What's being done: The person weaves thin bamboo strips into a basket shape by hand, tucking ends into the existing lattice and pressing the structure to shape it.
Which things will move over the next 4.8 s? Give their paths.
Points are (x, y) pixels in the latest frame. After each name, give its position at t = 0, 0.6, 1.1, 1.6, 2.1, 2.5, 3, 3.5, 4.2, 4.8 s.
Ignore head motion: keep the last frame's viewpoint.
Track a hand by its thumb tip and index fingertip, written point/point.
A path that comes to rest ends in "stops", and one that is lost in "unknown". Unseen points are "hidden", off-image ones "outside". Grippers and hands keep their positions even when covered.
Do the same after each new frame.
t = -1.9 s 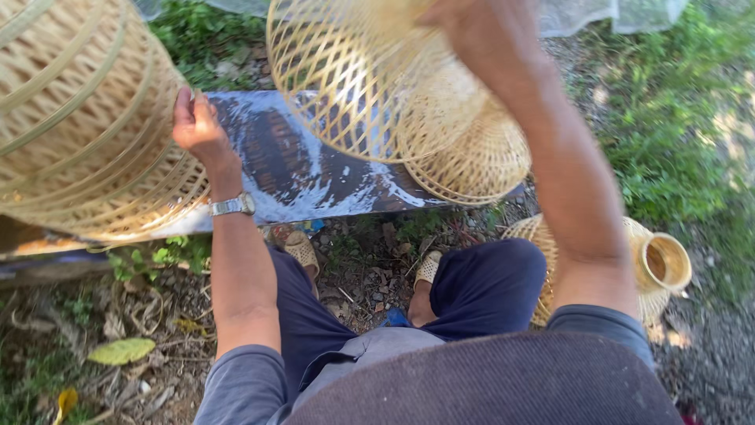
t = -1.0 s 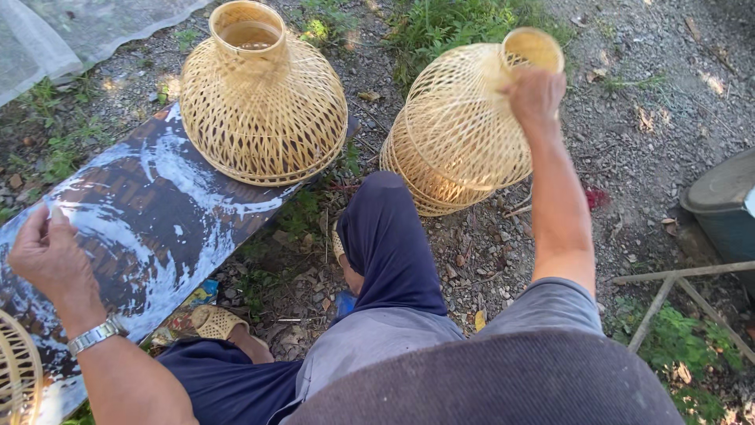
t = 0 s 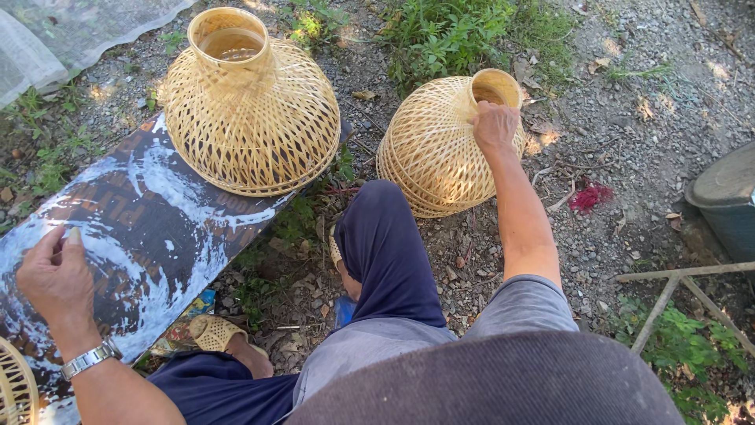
woven bamboo lampshade basket: (250, 109) (250, 109) (256, 119) (259, 119) (217, 87) (209, 95) (240, 93) (340, 3) (72, 54) (60, 256)
woven bamboo lampshade basket: hidden hidden hidden hidden hidden hidden (168, 134) (196, 136) (218, 129) (218, 129)
left hand: (74, 249)/(62, 237) (105, 220)/(91, 212) (126, 214)/(112, 204) (129, 213)/(114, 203) (178, 191)/(156, 186) (137, 171)/(162, 166) (136, 183)/(135, 172) (175, 218)/(180, 212) (32, 227)/(25, 218) outside
right hand: (470, 118)/(481, 115) (250, 89)/(247, 56) (244, 86)/(253, 64) (252, 87)/(256, 63) (252, 43)/(264, 31) (281, 90)/(287, 77) (314, 86)/(314, 77) (410, 2)/outside (188, 4)/outside (61, 231)/(53, 224)

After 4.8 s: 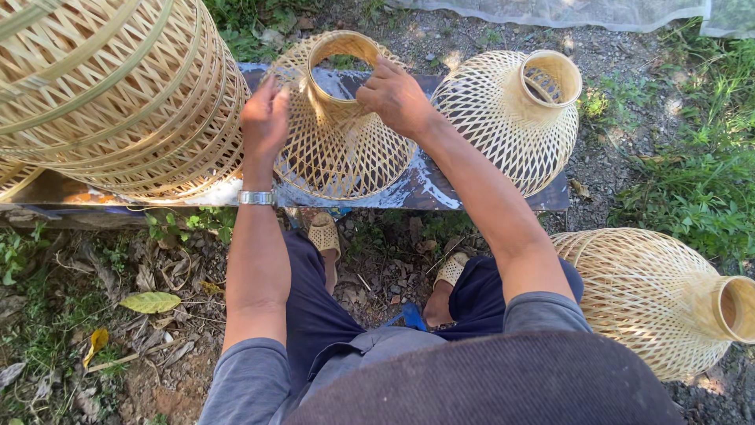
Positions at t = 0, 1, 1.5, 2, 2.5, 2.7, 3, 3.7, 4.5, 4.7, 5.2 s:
woven bamboo lampshade basket: (342, 120) (336, 127) (335, 128) (331, 128) (331, 131) (331, 129) (328, 131) (329, 128) stops
left hand: (285, 89)/(270, 73) (357, 107)/(353, 102) (359, 108)/(353, 107) (347, 111)/(350, 103) (356, 110)/(352, 110) (357, 110)/(353, 108) (355, 111)/(348, 111) (351, 112)/(346, 109) (358, 110)/(353, 108) stops
right hand: (365, 109)/(368, 102) (352, 194)/(357, 172) (350, 189)/(358, 171) (352, 208)/(359, 189) (351, 195)/(357, 174) (351, 191)/(358, 174) (349, 194)/(357, 177) (352, 192)/(356, 174) (353, 184)/(354, 176) stops

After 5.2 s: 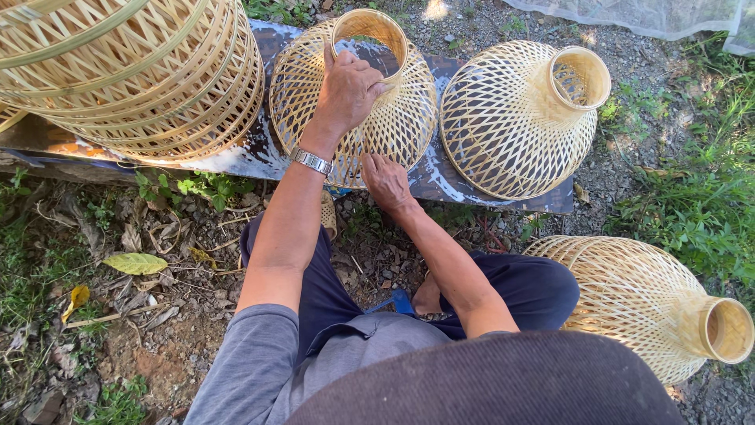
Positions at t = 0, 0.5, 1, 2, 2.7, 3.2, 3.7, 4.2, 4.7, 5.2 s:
left hand: (385, 88)/(380, 85) (386, 87)/(380, 85) (385, 88)/(377, 88) (388, 90)/(380, 88) (381, 95)/(387, 78) (385, 88)/(383, 79) (387, 88)/(385, 80) (380, 81)/(385, 69) (383, 81)/(382, 75) (376, 83)/(382, 78)
right hand: (365, 168)/(367, 157) (378, 170)/(389, 154) (377, 173)/(389, 158) (382, 170)/(392, 152) (368, 205)/(373, 189) (375, 180)/(383, 159) (370, 176)/(376, 155) (383, 185)/(389, 180) (371, 189)/(365, 176) (362, 198)/(357, 192)

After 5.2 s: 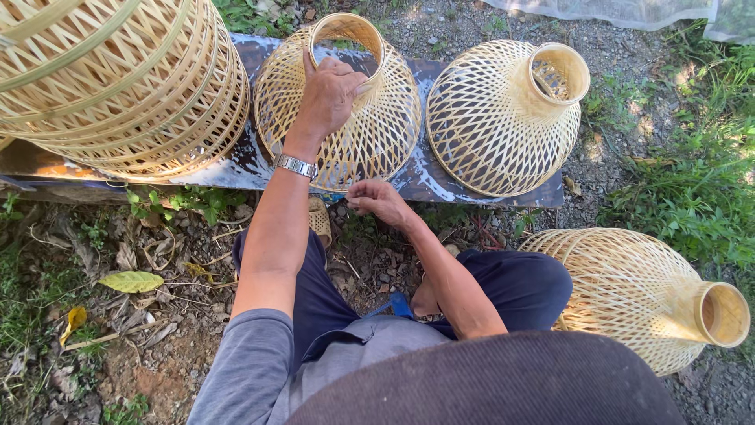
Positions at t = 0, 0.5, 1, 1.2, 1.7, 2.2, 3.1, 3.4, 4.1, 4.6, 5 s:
right hand: (354, 202)/(350, 197) (367, 172)/(374, 155) (369, 177)/(374, 157) (367, 172)/(372, 155) (362, 178)/(366, 169) (386, 185)/(390, 177) (370, 163)/(377, 155) (372, 165)/(373, 157) (376, 169)/(381, 164) (372, 170)/(379, 154) (365, 178)/(371, 162)

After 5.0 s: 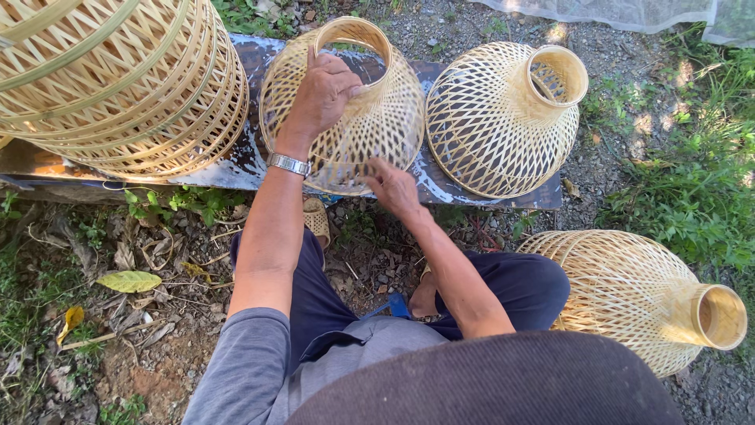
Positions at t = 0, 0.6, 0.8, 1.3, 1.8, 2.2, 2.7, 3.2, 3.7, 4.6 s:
right hand: (363, 178)/(370, 163) (384, 181)/(390, 165) (366, 179)/(370, 157) (360, 173)/(368, 154) (354, 184)/(361, 164) (374, 175)/(383, 154) (368, 178)/(375, 157) (367, 173)/(374, 154) (363, 180)/(372, 158) (371, 192)/(378, 171)

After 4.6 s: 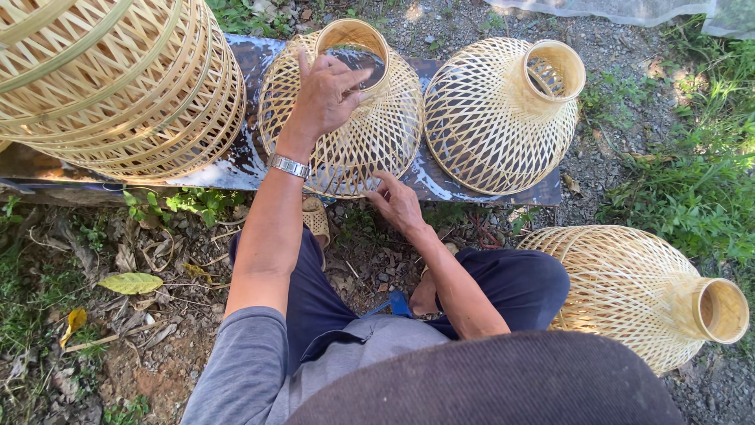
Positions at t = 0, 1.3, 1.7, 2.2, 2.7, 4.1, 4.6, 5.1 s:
woven bamboo lampshade basket: (341, 112) (337, 108) (338, 104) (339, 101) (341, 103) (350, 108) (352, 110) (409, 81)
left hand: (361, 98)/(367, 80) (366, 90)/(367, 84) (360, 85)/(357, 80) (362, 84)/(356, 83) (362, 84)/(357, 84) (365, 88)/(365, 84) (379, 85)/(366, 92) (345, 83)/(341, 68)
right hand: (369, 195)/(376, 174) (361, 190)/(369, 173) (361, 177)/(373, 154) (364, 175)/(377, 155) (365, 170)/(377, 154) (407, 182)/(405, 175) (409, 190)/(408, 186) (497, 142)/(474, 130)

